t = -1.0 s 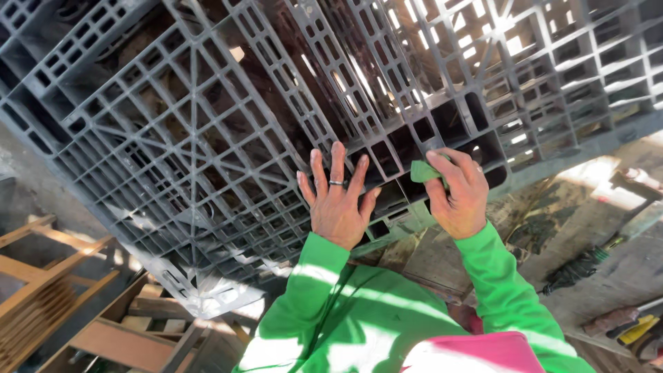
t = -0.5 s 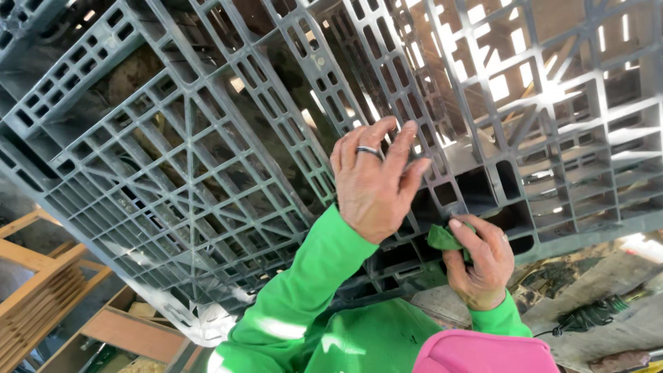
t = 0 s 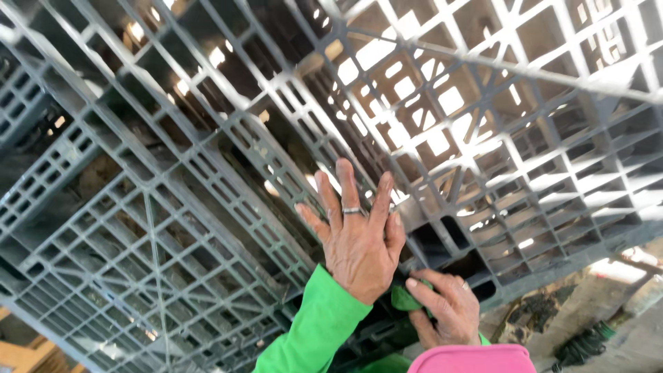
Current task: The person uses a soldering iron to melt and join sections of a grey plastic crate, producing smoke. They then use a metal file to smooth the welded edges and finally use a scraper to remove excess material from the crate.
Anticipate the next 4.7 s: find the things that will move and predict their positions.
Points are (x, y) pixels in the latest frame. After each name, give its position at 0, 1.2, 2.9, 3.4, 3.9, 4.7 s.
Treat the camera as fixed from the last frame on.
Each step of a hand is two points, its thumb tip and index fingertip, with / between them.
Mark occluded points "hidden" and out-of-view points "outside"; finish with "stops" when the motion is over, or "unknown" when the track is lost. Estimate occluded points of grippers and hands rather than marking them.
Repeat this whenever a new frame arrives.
small green cloth: (405, 297) (417, 316) (389, 338) (378, 351) (365, 365) outside
left hand: (393, 220)/(388, 178) (606, 139)/(592, 14) outside/(245, 339) (276, 365)/(235, 329) outside/(258, 353) outside
right hand: (412, 303)/(414, 281) (423, 325)/(432, 301) (388, 329)/(389, 323) unknown

